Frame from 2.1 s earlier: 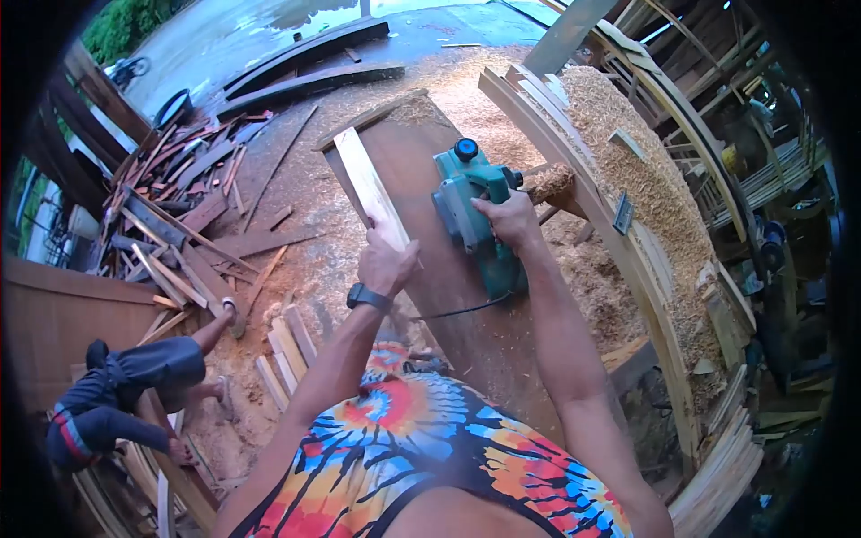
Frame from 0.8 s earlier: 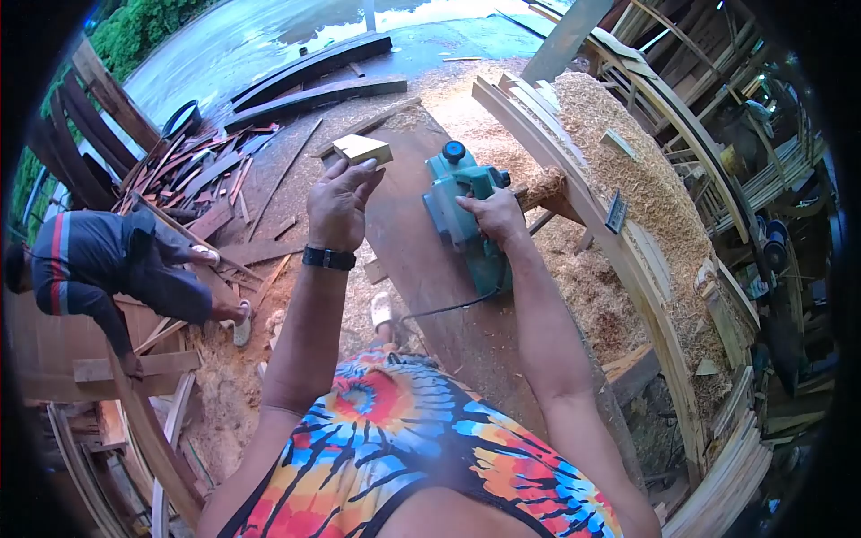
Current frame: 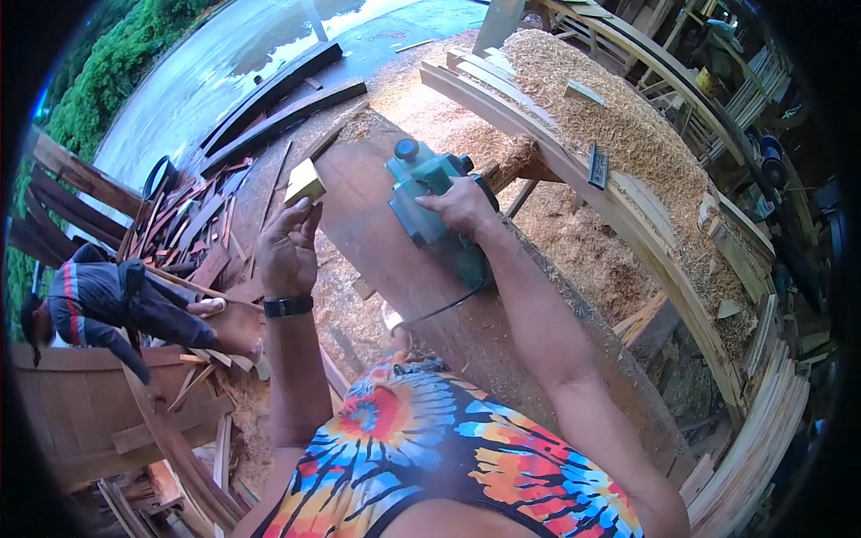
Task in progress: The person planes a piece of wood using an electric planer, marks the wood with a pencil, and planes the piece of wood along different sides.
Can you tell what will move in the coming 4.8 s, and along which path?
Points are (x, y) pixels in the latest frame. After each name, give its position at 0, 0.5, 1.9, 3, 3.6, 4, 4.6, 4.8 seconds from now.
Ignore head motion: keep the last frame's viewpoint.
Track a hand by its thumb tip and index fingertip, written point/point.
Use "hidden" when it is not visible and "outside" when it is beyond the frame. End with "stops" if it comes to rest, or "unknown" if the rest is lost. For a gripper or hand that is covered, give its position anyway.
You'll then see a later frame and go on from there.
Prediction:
teal electric planer: (433, 208) (436, 208) (439, 218) (400, 274) (376, 250) (348, 221) (314, 175) (307, 165)
short pale wooden plank: (304, 183) (336, 215) (359, 224) stops
left hand: (299, 206)/(300, 189) (347, 223)/(340, 215) (427, 151)/(417, 146) (393, 253)/(379, 248) (372, 231)/(360, 224) (347, 201)/(336, 198) (301, 155)/(296, 156) (285, 141)/(281, 143)
right hand: (417, 201)/(430, 194) (419, 203)/(429, 198) (424, 212)/(430, 205) (395, 330)/(427, 321) (370, 300)/(399, 292) (343, 257)/(365, 250) (294, 196)/(315, 192) (277, 178)/(295, 175)

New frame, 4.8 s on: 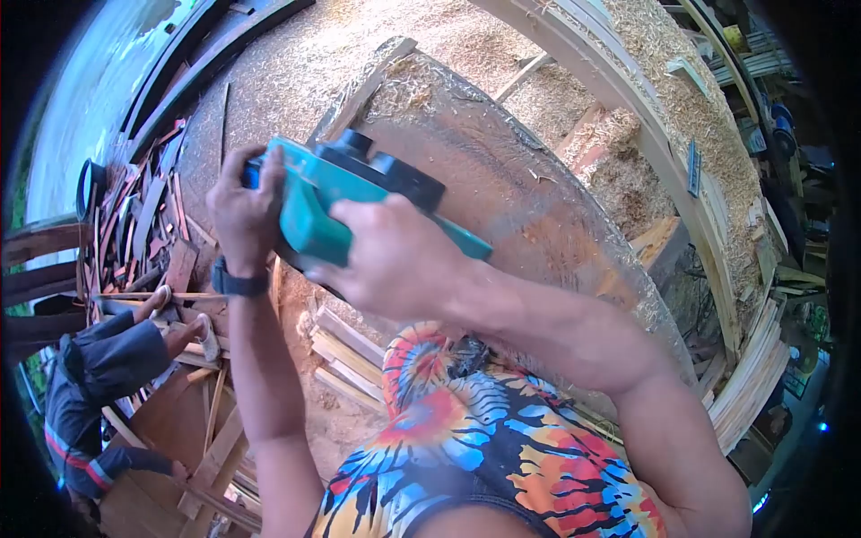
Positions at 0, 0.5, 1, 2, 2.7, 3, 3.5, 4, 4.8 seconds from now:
teal electric planer: (352, 204) (444, 303) (598, 377) (538, 362) (454, 308) (375, 253) (411, 280) (612, 381) (553, 390)
short pale wooden plank: (394, 211) (394, 211) (418, 226) (419, 246) (511, 347) (511, 347) (511, 347) (478, 327) (481, 342)
left hand: (275, 151)/(263, 151) (279, 244)/(269, 237) (431, 304)/(447, 264) (312, 230)/(310, 179) (293, 279)/(268, 254) (299, 319)/(282, 299) (340, 274)/(330, 259) (439, 241)/(361, 218) (389, 172)/(354, 137)
right hand: (318, 270)/(346, 241) (477, 368)/(473, 318) (605, 422)/(611, 396) (560, 403)/(570, 384) (477, 343)/(481, 315) (367, 277)/(372, 243) (413, 311)/(411, 251) (619, 425)/(627, 393) (562, 437)/(574, 414)

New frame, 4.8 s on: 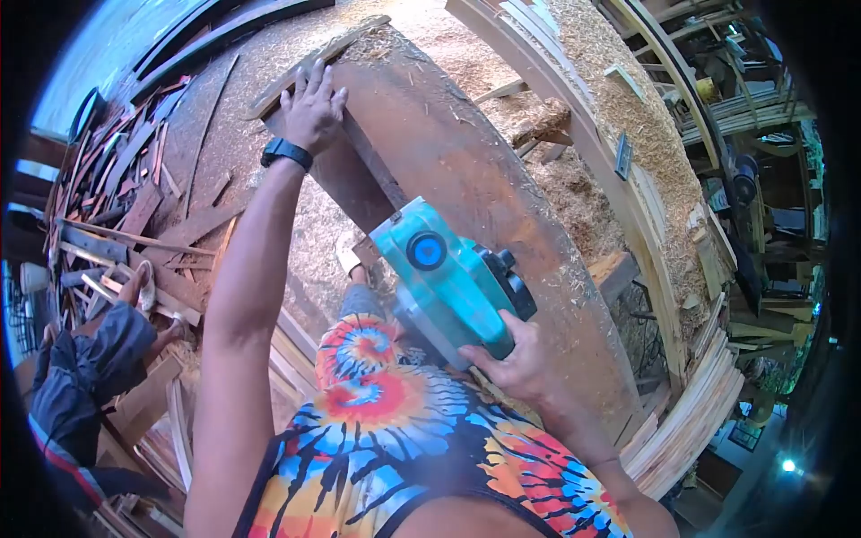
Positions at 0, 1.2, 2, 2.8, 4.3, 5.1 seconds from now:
teal electric planer: (452, 285) (390, 196) (401, 225) (315, 112) (346, 117) (474, 225)
short pale wooden plank: (371, 161) (249, 121) (249, 121) (249, 121) hidden (351, 139)
left hand: (343, 92)/(327, 67) (308, 99)/(284, 94) (285, 102)/(270, 108) (253, 118)/(255, 126) (241, 152)/(252, 167) (359, 122)/(322, 126)
right hand: (464, 350)/(479, 326) (405, 238)/(415, 202) (414, 276)/(430, 254) (303, 113)/(318, 95) (325, 132)/(351, 120) (491, 272)/(499, 235)

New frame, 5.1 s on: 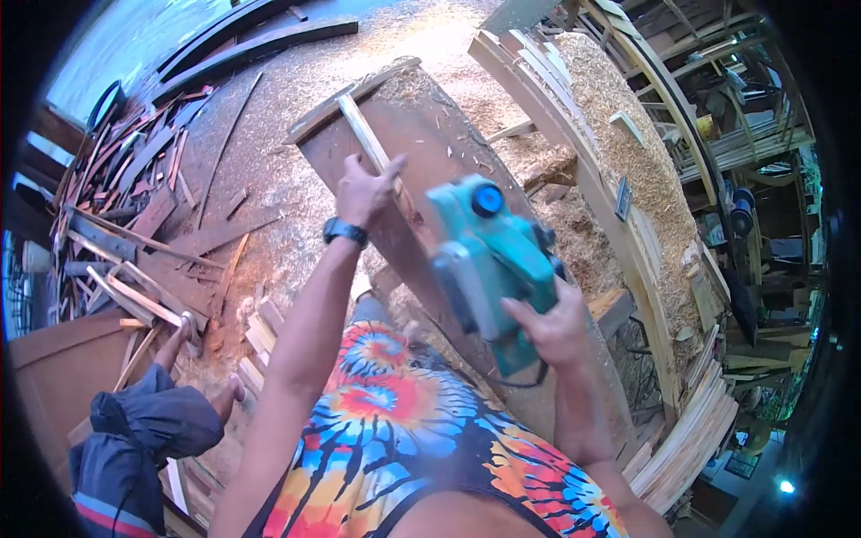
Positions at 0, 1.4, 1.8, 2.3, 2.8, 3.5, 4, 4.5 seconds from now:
teal electric planer: (494, 262) (463, 322) (441, 290) (381, 188) (360, 125) (499, 220) (509, 216) (530, 249)
short pale wooden plank: (390, 178) (395, 200) (385, 184) (385, 184) (385, 184) (379, 205) (448, 271) (607, 404)
left hand: (392, 160)/(354, 159) (384, 178)/(372, 175) (314, 182)/(322, 196) (292, 179)/(302, 192) (295, 165)/(305, 176) (379, 198)/(368, 191) (442, 275)/(436, 255) (608, 401)/(607, 385)
right hand: (507, 302)/(514, 272) (478, 379)/(490, 361) (454, 338)/(469, 324) (373, 199)/(390, 188) (340, 110)/(360, 97) (510, 238)/(515, 224) (552, 309)/(587, 258) (591, 414)/(602, 410)

